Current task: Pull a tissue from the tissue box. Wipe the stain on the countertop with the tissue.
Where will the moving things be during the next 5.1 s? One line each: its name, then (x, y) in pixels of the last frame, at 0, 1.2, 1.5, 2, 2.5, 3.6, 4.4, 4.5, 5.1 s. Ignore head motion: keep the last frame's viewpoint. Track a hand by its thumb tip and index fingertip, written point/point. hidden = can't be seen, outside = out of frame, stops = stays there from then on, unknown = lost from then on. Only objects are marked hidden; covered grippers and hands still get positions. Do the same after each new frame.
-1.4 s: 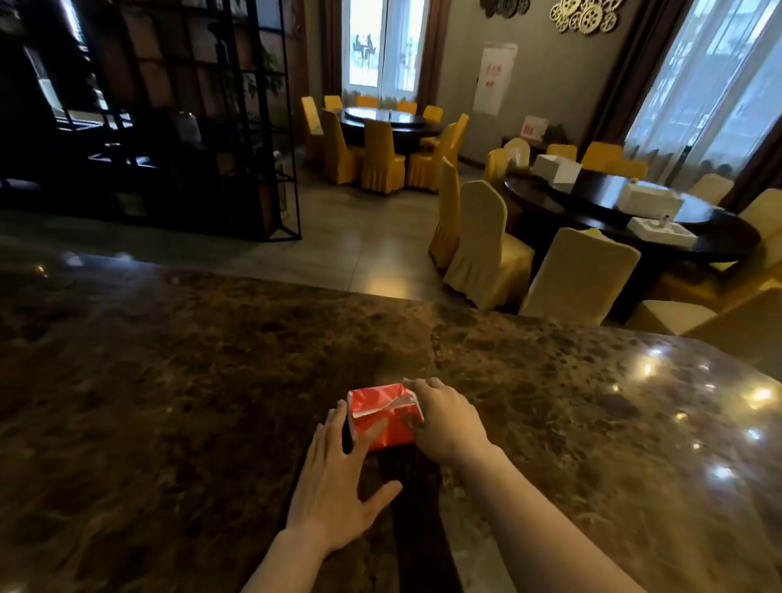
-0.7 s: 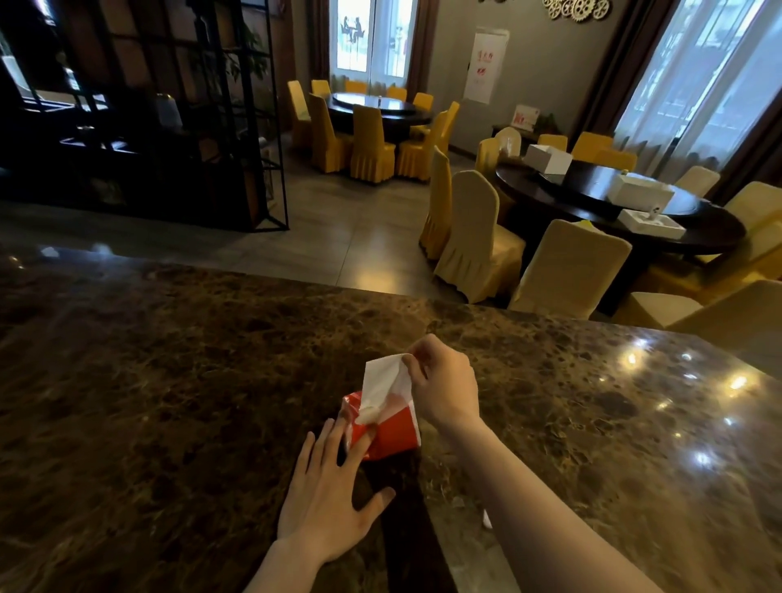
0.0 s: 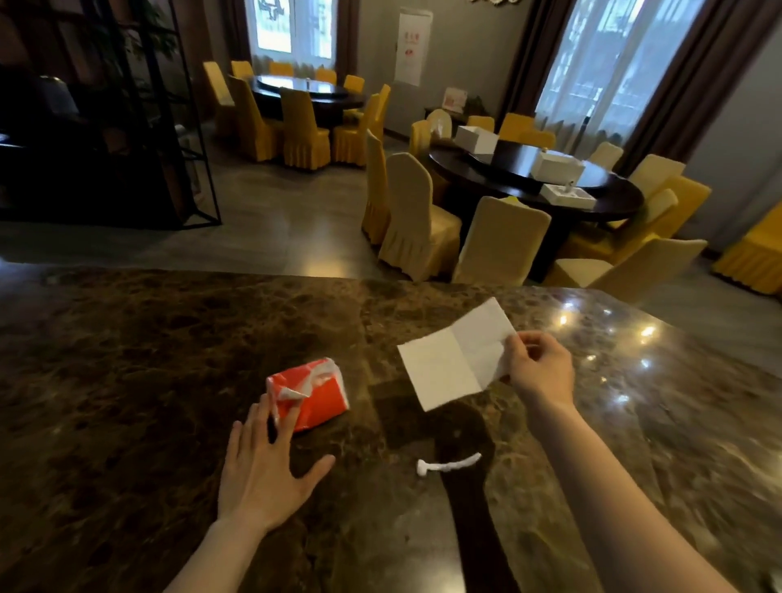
white paper tissue: (458, 355) (446, 450) (429, 453) (453, 462) (465, 438) (473, 430) (442, 432) (423, 442) (448, 439)
left hand: (331, 454)/(284, 390) (383, 486)/(352, 424) (385, 485)/(353, 425) (384, 484)/(353, 423) (384, 483)/(354, 422) (386, 483)/(354, 420) (387, 485)/(354, 422) (393, 493)/(353, 421) (403, 517)/(351, 422)
right hand: (512, 331)/(510, 333) (428, 478)/(426, 442) (420, 491)/(408, 455) (464, 474)/(451, 466) (468, 458)/(470, 460) (473, 462)/(477, 469) (444, 454)/(441, 451) (428, 458)/(421, 456) (450, 470)/(435, 456)

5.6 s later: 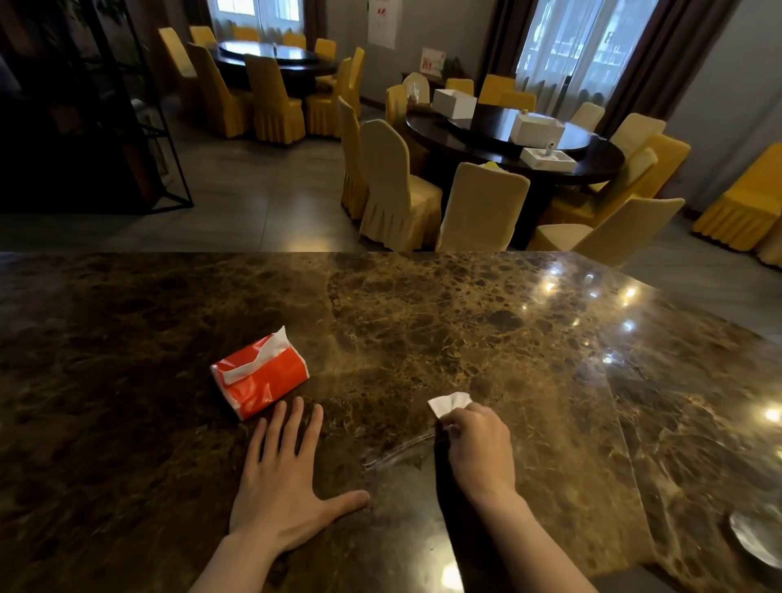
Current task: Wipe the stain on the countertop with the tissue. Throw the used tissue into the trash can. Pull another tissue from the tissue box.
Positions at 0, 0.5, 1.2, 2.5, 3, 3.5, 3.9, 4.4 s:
red soft tissue pack: (260, 375) (260, 375) (260, 375) (260, 375) (260, 375) (251, 380) (258, 358) (279, 368)
white paper tissue: (448, 405) (433, 413) (305, 541) hidden hidden hidden hidden hidden
white paper tissue: (266, 351) (266, 351) (266, 351) (266, 351) (266, 351) (249, 363) (248, 319) (275, 318)
left hand: (367, 489)/(313, 397) (367, 490)/(312, 397) (275, 526)/(237, 443) (226, 553)/(195, 471) (272, 499)/(235, 424) stops
right hand: (459, 433)/(442, 426) (433, 421)/(418, 407) (303, 544)/(290, 522) outside (272, 407)/(277, 384) (254, 361)/(252, 343) (259, 298)/(264, 295) (288, 286)/(296, 284)

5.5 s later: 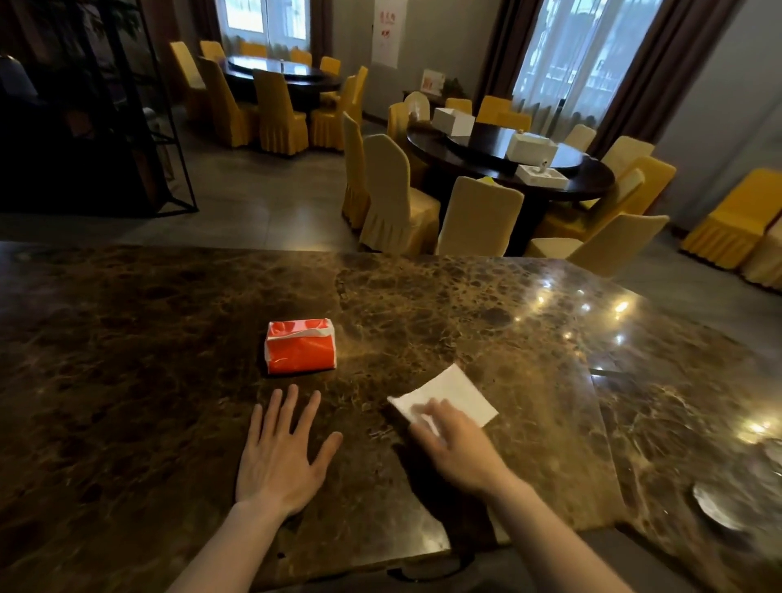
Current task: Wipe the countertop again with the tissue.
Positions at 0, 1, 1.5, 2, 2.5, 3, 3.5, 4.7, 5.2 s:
white paper tissue: (446, 396) (502, 393) (461, 399) (407, 413) (389, 409) (398, 405) (411, 405) (466, 390) (414, 410)
right hand: (417, 421)/(413, 413) (482, 410)/(482, 383) (439, 423)/(441, 391) (393, 446)/(387, 412) (377, 442)/(369, 407) (382, 437)/(376, 405) (394, 439)/(383, 418) (456, 413)/(441, 405) (424, 426)/(415, 415)

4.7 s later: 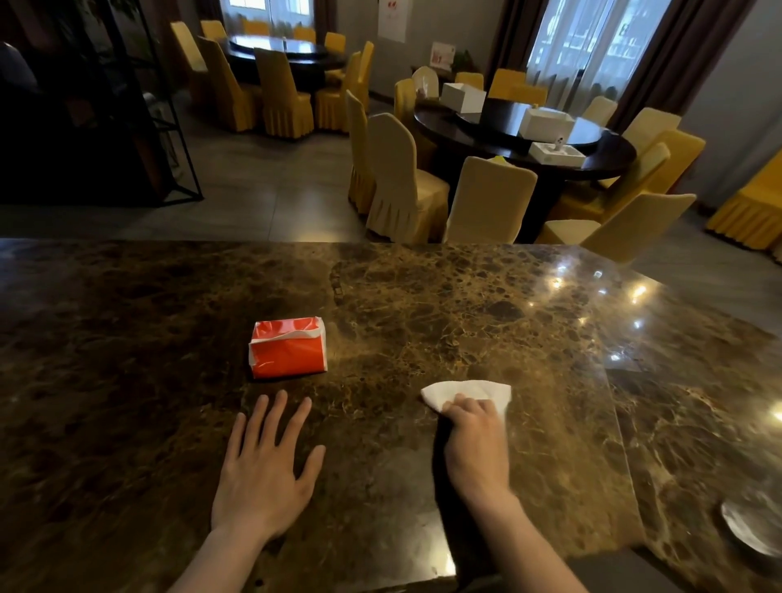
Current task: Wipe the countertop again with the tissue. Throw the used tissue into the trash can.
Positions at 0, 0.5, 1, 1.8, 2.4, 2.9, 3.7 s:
white paper tissue: (467, 396) (408, 419) (471, 406) (426, 396) (419, 439) (312, 571) outside
left hand: (318, 445)/(302, 394) (316, 444)/(301, 396) (315, 444)/(302, 394) (318, 445)/(302, 393) (318, 444)/(302, 396) (278, 471)/(262, 421) (228, 504)/(210, 445)
right hand: (455, 422)/(439, 412) (420, 437)/(410, 424) (481, 422)/(477, 422) (423, 415)/(415, 402) (441, 445)/(421, 444) (320, 565)/(319, 559) outside

